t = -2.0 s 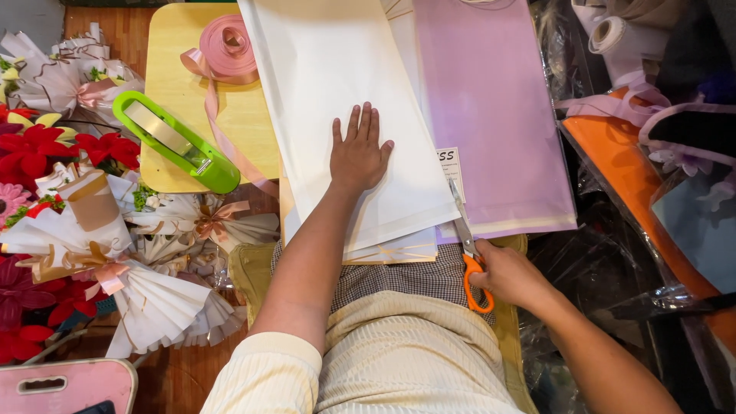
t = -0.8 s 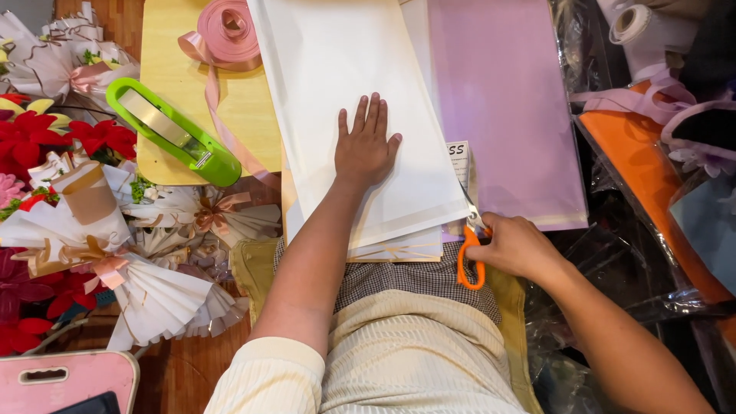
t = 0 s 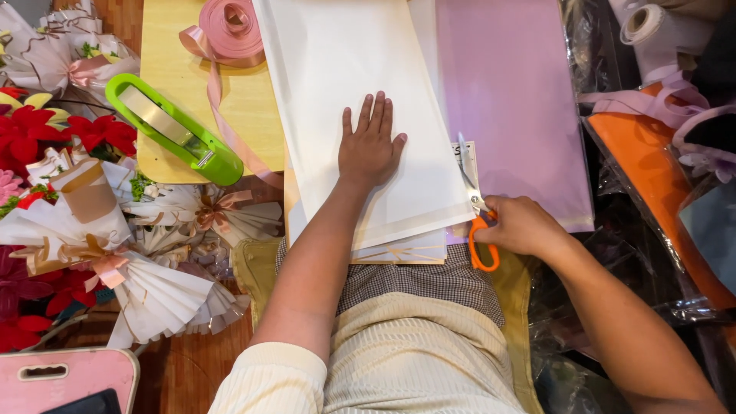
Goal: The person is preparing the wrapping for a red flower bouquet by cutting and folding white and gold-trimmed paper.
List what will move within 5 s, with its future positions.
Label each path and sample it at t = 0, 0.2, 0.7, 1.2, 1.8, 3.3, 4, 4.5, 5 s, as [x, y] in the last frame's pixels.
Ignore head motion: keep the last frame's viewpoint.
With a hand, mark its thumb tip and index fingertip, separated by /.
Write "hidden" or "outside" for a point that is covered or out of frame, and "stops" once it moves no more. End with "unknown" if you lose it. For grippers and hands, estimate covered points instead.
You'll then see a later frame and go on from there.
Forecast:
orange-handled scissors: [477, 210] [471, 192] [473, 190] [466, 185] [467, 188] [448, 116] [444, 107] [443, 94] [441, 83]
right hand: [472, 237]/[492, 226] [461, 225]/[484, 212] [462, 223]/[485, 203] [446, 214]/[478, 194] [463, 220]/[479, 210] [449, 155]/[460, 153] [453, 141]/[458, 142] [443, 131]/[455, 126] [440, 119]/[450, 115]

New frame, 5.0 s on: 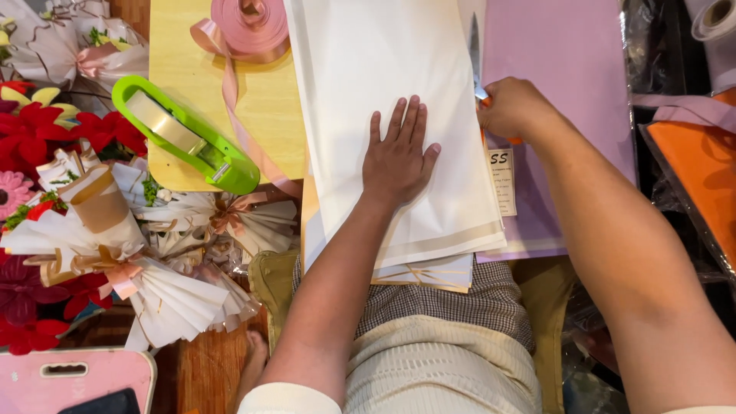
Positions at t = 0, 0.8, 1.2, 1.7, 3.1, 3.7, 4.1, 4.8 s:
orange-handled scissors: [480, 87] [468, 36] outside outside [531, 98] stops
white wrapping paper with cream border: [389, 92] [386, 91] [387, 91] [395, 98] [404, 125] [404, 132] [402, 118] [395, 112]
left hand: [438, 147]/[426, 111] [435, 145]/[420, 104] [434, 142]/[419, 101] [434, 143]/[421, 104] [420, 44]/[416, 33] [323, 137]/[322, 128] [326, 142]/[315, 126] [329, 158]/[317, 131]
right hand: [475, 127]/[485, 122] [475, 62]/[470, 62] [469, 9]/[467, 3] outside [519, 123]/[537, 87] [471, 145]/[481, 119] [468, 125]/[484, 98] [459, 109]/[474, 103]

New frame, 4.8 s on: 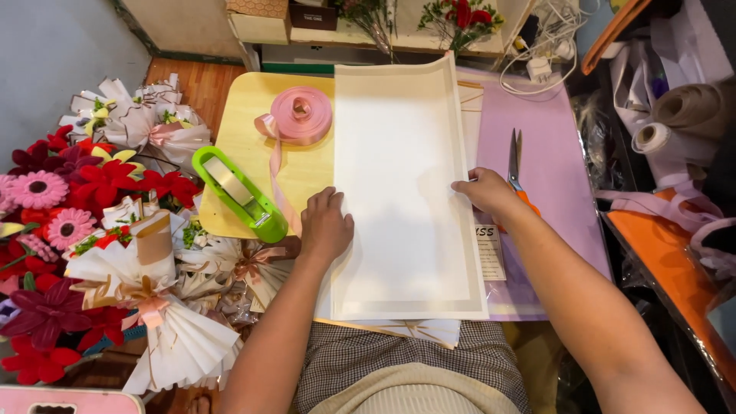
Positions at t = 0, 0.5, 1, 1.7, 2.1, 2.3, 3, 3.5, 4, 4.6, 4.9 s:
white wrapping paper with cream border: [403, 186] [462, 178] [486, 205] [424, 204] [426, 202] [423, 200] [431, 202] [376, 333] stops
gold-trimmed white wrapping paper: [420, 330] [420, 330] [420, 330] [342, 246] [338, 242] [339, 226] [327, 200] [390, 139] [368, 220] [424, 187] [418, 194]
left hand: [347, 217]/[339, 196] [342, 213]/[338, 193] [348, 222]/[341, 199] [341, 221]/[337, 201] [337, 227]/[334, 210] [340, 246]/[317, 238] [302, 146]/[300, 151] [324, 21]/[336, 14] [288, 211]/[281, 184] [356, 267]/[348, 243] [347, 264]/[344, 248]
right hand: [453, 187]/[465, 184] [500, 129]/[495, 114] [427, 161]/[433, 146] [356, 208]/[366, 203] [358, 205]/[368, 197] [360, 203]/[371, 191] [362, 200]/[376, 176] [390, 176]/[352, 189] [425, 235]/[414, 211] [473, 218]/[476, 204] [455, 282]/[469, 241]

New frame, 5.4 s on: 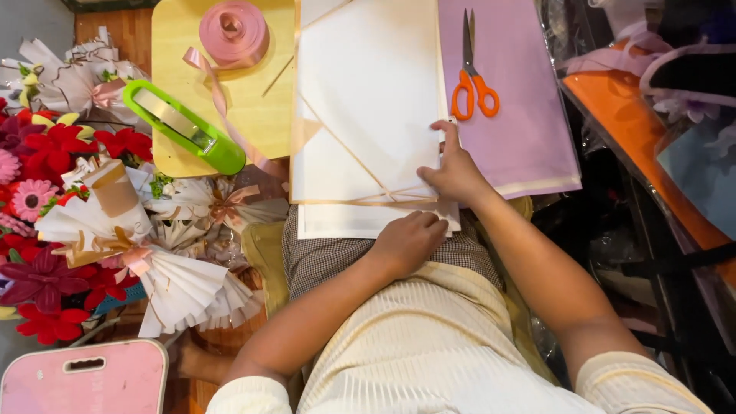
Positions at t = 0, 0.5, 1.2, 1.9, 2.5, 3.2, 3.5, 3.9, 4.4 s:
gold-trimmed white wrapping paper: [366, 98] [372, 109] [370, 109] [370, 110] [369, 110] [369, 110] [369, 109] [379, 116] [379, 116]
left hand: [441, 244]/[444, 234] [437, 237]/[438, 231] [432, 237]/[436, 227] [422, 222]/[422, 214] [434, 228]/[433, 224] [428, 225]/[437, 213] [425, 219]/[429, 202] [423, 217]/[424, 206] [425, 210]/[424, 207]
right hand: [421, 177]/[439, 131] [426, 184]/[422, 169] [423, 181]/[421, 166] [421, 183]/[420, 167] [421, 183]/[420, 167] [422, 183]/[421, 167] [424, 184]/[423, 168] [437, 188]/[434, 171] [464, 170]/[464, 168]

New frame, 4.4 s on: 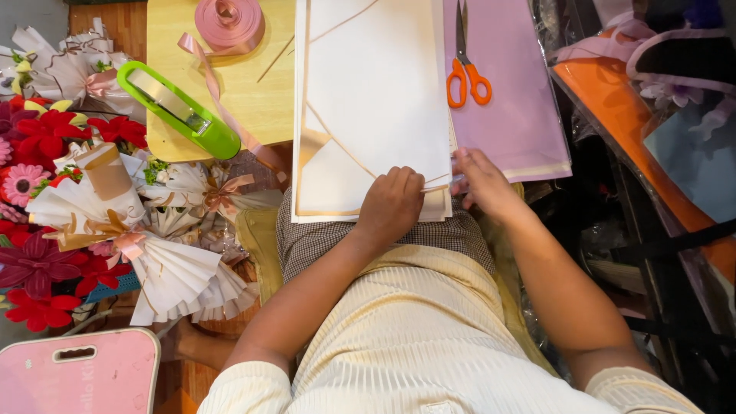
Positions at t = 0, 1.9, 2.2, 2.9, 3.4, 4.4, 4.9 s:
gold-trimmed white wrapping paper: [375, 94] [249, 10] [381, 106] [385, 97] [398, 74] [352, 83] [351, 86]
right hand: [459, 148]/[459, 149] [473, 71]/[449, 59] [510, 87]/[524, 82] [509, 59]/[528, 76] [531, 20]/[536, 19] [300, 127]/[307, 124] [312, 120]/[318, 100]

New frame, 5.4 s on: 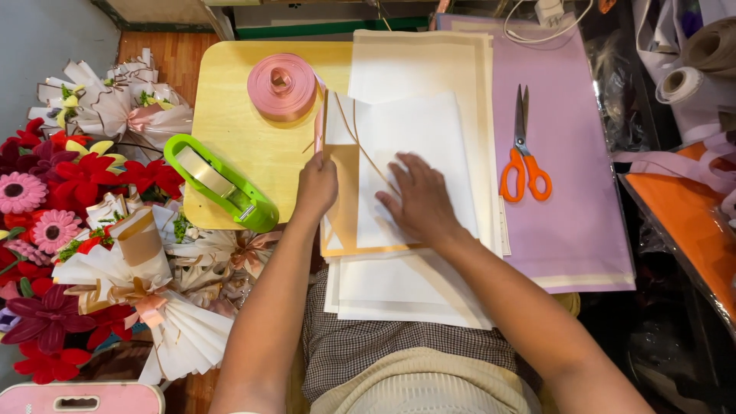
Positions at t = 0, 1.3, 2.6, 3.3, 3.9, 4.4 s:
orange-handled scissors: [522, 149] [522, 149] [535, 182] [495, 306] [464, 268] [460, 250]
gold-trimmed white wrapping paper: [394, 173] [362, 156] stops
left hand: [332, 165]/[335, 162] [438, 127]/[433, 124] [443, 122]/[440, 93] stops
right hand: [377, 196]/[388, 168] [399, 180]/[423, 151] [520, 217]/[537, 203] [498, 339]/[501, 326] [452, 295]/[476, 291] [451, 277]/[472, 272]

